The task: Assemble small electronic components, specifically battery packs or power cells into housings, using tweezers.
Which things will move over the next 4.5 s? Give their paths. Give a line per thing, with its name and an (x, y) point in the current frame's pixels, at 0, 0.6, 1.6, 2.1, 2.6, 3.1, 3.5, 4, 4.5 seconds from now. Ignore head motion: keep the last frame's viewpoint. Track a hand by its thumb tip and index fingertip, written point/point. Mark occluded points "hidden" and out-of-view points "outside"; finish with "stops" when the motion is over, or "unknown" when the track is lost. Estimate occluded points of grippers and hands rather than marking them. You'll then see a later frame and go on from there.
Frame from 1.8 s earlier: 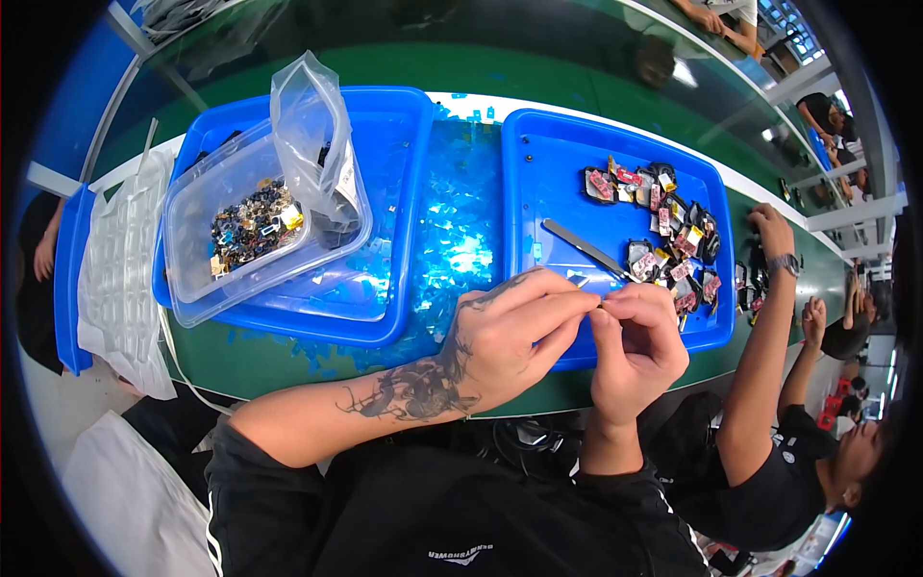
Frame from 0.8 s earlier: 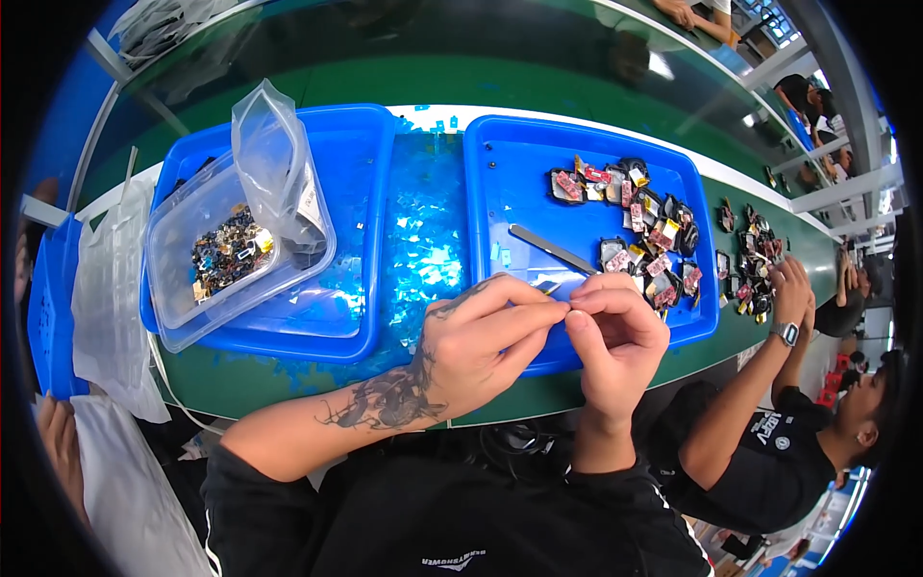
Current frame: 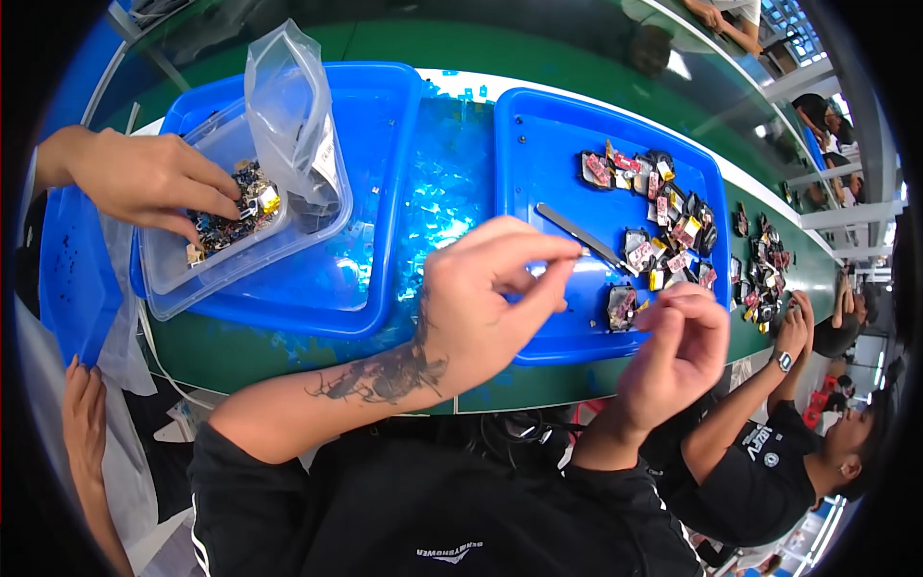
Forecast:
black watch housing with red circuit board and battery: hidden hidden hidden hidden hidden hidden hidden (590, 309) (569, 320)
left hand: (561, 278)/(575, 260) (558, 262)/(568, 244) (563, 285)/(581, 266) (568, 295)/(588, 273) (567, 295)/(583, 281) (569, 309)/(591, 299) (568, 304)/(590, 293) (558, 292)/(579, 246) (555, 310)/(574, 295)
right hand: (648, 305)/(661, 300) (590, 313)/(593, 306) (588, 287)/(605, 281) (588, 287)/(606, 282) (590, 288)/(608, 286) (604, 308)/(610, 300) (592, 301)/(607, 289) (606, 292)/(612, 255) (608, 264)/(602, 256)

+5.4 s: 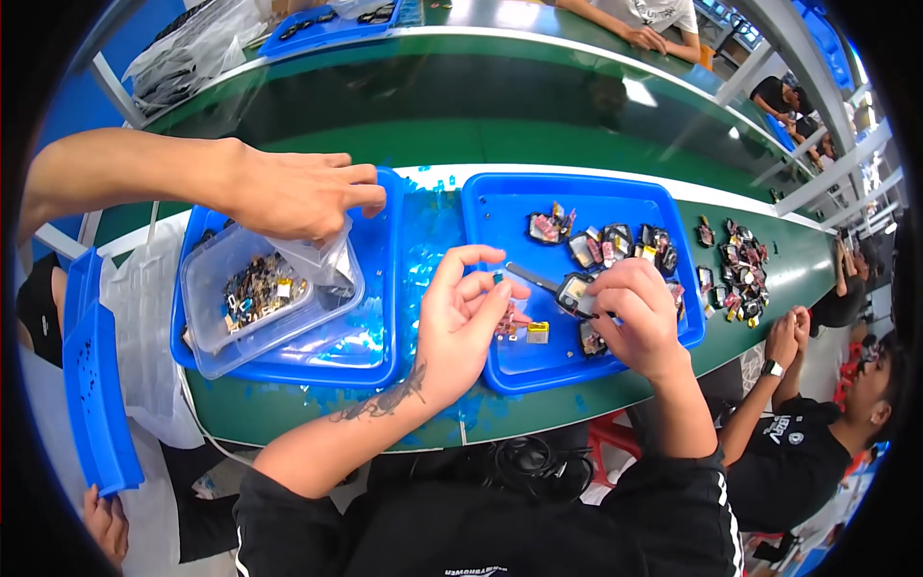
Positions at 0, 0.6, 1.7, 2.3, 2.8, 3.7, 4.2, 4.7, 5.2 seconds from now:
black watch housing with red circuit board and battery: (574, 297) (613, 305) (539, 313) (545, 298) (474, 316) (318, 348) (524, 288) (527, 298) (528, 305)
left hand: (509, 287)/(498, 254) (563, 313)/(560, 276) (531, 318)/(521, 284) (544, 307)/(526, 290) (552, 343)/(544, 297) (319, 359)/(308, 321) (503, 306)/(515, 287) (513, 330)/(520, 280) (519, 339)/(528, 286)
right hand: (599, 308)/(604, 301) (621, 289)/(620, 268) (547, 310)/(556, 307) (554, 219)/(549, 208) (614, 309)/(607, 306) (526, 413)/(522, 404) (551, 333)/(551, 314) (541, 328)/(539, 312) (538, 327)/(543, 316)

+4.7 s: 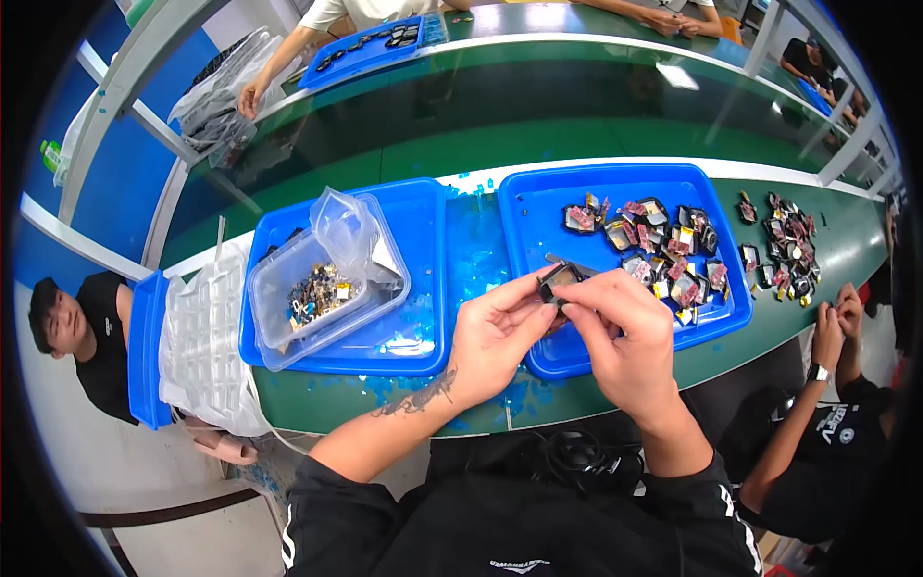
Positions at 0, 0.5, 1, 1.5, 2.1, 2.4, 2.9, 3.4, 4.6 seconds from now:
black watch housing with red circuit board and battery: (560, 281) (561, 289) (567, 303) (552, 280) (565, 319) (570, 318) (579, 317) (593, 297) (550, 62)
left hand: (550, 313)/(556, 266) (556, 322)/(563, 271) (552, 331)/(566, 288) (535, 294)/(542, 257) (560, 343)/(576, 326) (566, 338)/(575, 328) (564, 336)/(577, 292) (567, 324)/(551, 255) (587, 385)/(607, 354)
right hand: (573, 308)/(568, 292) (572, 308)/(576, 298) (572, 318)/(596, 318) (598, 320)/(605, 294) (604, 333)/(609, 318) (593, 337)/(604, 320) (588, 328)/(620, 308) (582, 317)/(600, 276) (558, 52)/(564, 54)

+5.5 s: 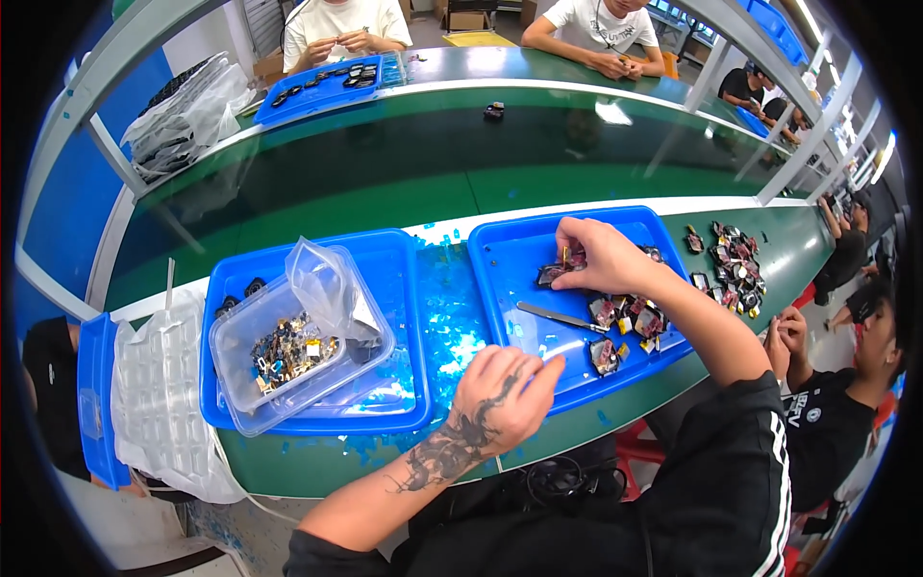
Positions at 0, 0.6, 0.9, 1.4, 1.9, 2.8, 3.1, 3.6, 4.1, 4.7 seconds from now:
black watch housing with red circuit board and battery: (554, 274) (548, 323) (541, 336) (529, 335) (526, 333) (526, 345) (530, 356) (529, 341) (522, 343) (534, 348)
left hand: (543, 381)/(560, 361) (537, 352)/(530, 303) (532, 352)/(538, 318) (524, 345)/(519, 301) (520, 341)/(511, 293) (517, 337)/(521, 310) (520, 344)/(525, 319) (522, 343)/(524, 313) (519, 361)/(512, 320) (536, 351)/(535, 339)
right hand: (559, 283)/(567, 249) (572, 302)/(557, 306) (568, 314)/(546, 310) (560, 314)/(552, 309) (572, 314)/(567, 308) (562, 318)/(567, 302) (546, 340)/(541, 330) (550, 341)/(562, 318) (541, 352)/(540, 342) (558, 337)/(552, 327)

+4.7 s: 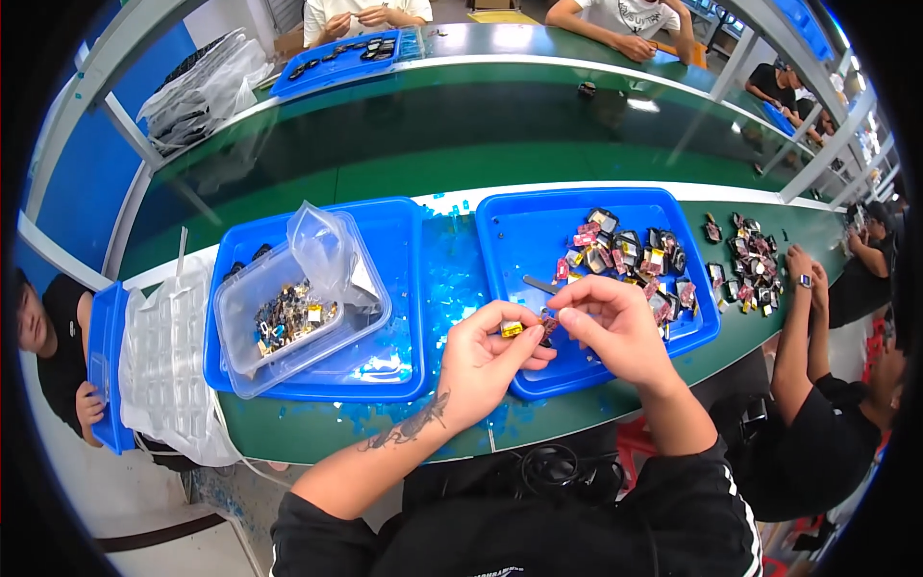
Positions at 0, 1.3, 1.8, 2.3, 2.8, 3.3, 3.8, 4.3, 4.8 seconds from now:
black watch housing with red circuit board and battery: (534, 330) (519, 345) (527, 352) (537, 357) (572, 411) (575, 431) (576, 441) (580, 444) (563, 436)
left hand: (537, 333)/(537, 320) (544, 347)/(545, 335) (553, 354)/(554, 343) (565, 361)/(566, 350) (592, 441)/(597, 434) (585, 467)/(587, 458) (586, 473)/(588, 462) (587, 473)/(588, 460) (583, 462)/(585, 452)
right hand: (561, 320)/(555, 309) (558, 326)/(558, 331) (563, 334)/(562, 335) (596, 275)/(593, 277) (459, 232)/(460, 224) (289, 245)/(285, 244) (357, 241)/(352, 235) (379, 248)/(369, 240) (366, 261)/(359, 252)

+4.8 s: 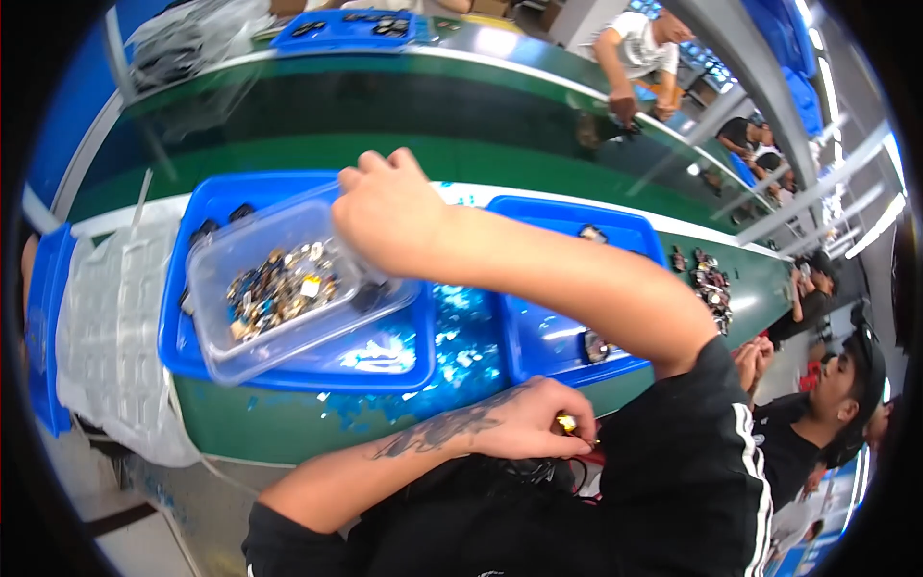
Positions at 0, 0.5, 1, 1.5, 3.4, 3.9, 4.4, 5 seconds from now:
black watch housing with red circuit board and battery: (567, 424) (543, 330) (548, 344) (575, 359) (537, 331) (538, 331) (545, 341) (539, 337)
left hand: (587, 449)/(587, 440) (569, 331)/(573, 320) (567, 351)/(576, 339) (568, 365)/(578, 352) (558, 362)/(577, 348) (559, 363)/(577, 351) (568, 365)/(579, 353) (566, 360)/(572, 349)
right hand: (378, 227)/(371, 217) (594, 258)/(600, 248) (585, 353)/(594, 339) (581, 362)/(594, 346) (580, 359)/(593, 347) (583, 362)/(589, 350) (591, 359)/(590, 354) (577, 359)/(591, 352)

